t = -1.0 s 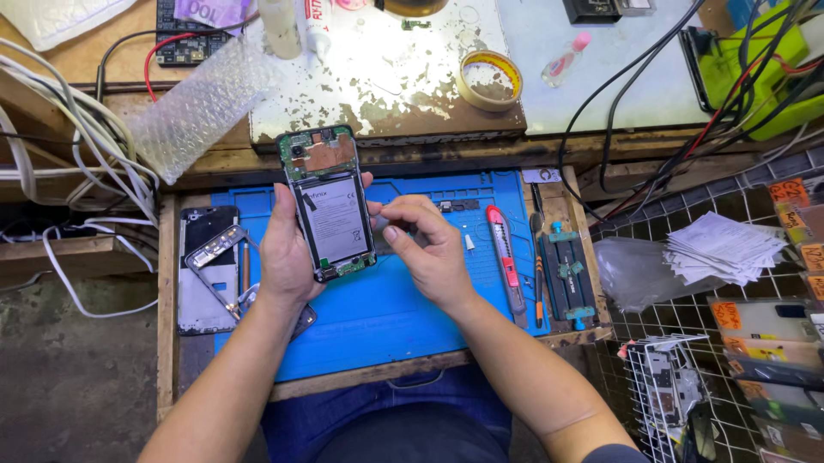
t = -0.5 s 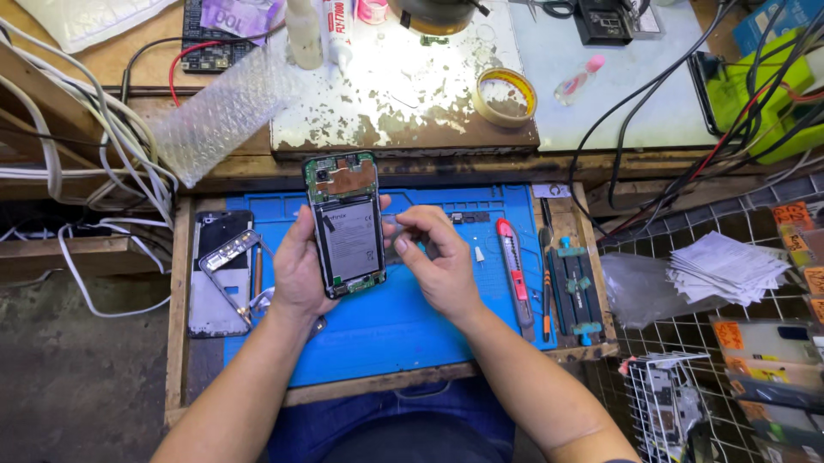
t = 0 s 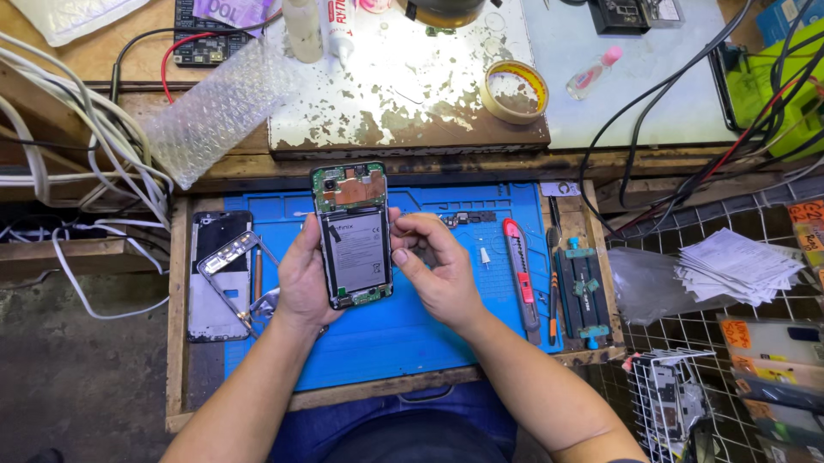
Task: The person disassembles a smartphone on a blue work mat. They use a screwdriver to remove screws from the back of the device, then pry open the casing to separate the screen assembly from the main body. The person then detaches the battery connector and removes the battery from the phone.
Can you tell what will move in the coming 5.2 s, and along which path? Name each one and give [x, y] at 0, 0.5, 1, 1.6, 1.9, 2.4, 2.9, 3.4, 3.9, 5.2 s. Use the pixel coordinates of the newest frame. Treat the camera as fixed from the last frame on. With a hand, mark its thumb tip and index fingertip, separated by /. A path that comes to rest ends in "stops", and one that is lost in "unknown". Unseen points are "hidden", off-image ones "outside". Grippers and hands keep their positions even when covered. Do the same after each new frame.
opened smartphone with exposed battery: [353, 234] [353, 237] [364, 241] [373, 247] [372, 248] [371, 249] [362, 246] [355, 242] [349, 238] [343, 237]
left hand: [307, 216]/[377, 205] [310, 223]/[373, 208] [324, 229]/[376, 215] [337, 238]/[379, 221] [338, 237]/[382, 221] [332, 237]/[376, 226] [317, 224]/[380, 211] [306, 219]/[374, 205] [300, 219]/[369, 201] [294, 221]/[358, 196]
right hand: [398, 256]/[398, 227] [395, 257]/[396, 227] [399, 251]/[406, 213] [400, 255]/[404, 220] [396, 277]/[398, 230] [394, 284]/[402, 231] [410, 259]/[410, 228] [405, 258]/[401, 233] [399, 261]/[397, 234] [395, 268]/[389, 238]

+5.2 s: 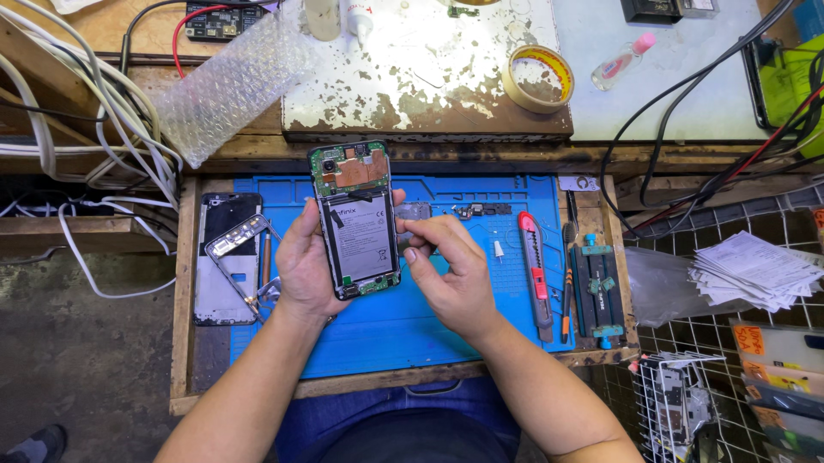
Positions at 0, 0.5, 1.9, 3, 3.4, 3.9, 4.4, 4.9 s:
opened smartphone with exposed battery: [355, 220] [376, 217] [350, 218] [316, 214] [323, 217] [322, 214] [339, 213] [314, 194]
left hand: [305, 200]/[373, 177] [384, 239]/[361, 176] [314, 210]/[383, 202] [290, 232]/[358, 183] [295, 234]/[366, 187] [275, 206]/[347, 169] [302, 212]/[370, 183] [261, 199]/[331, 165]
right hand: [408, 254]/[404, 223] [380, 286]/[385, 230] [401, 268]/[389, 246] [391, 276]/[374, 260] [397, 271]/[380, 264] [388, 280]/[391, 253] [404, 270]/[407, 252] [509, 306]/[510, 282]

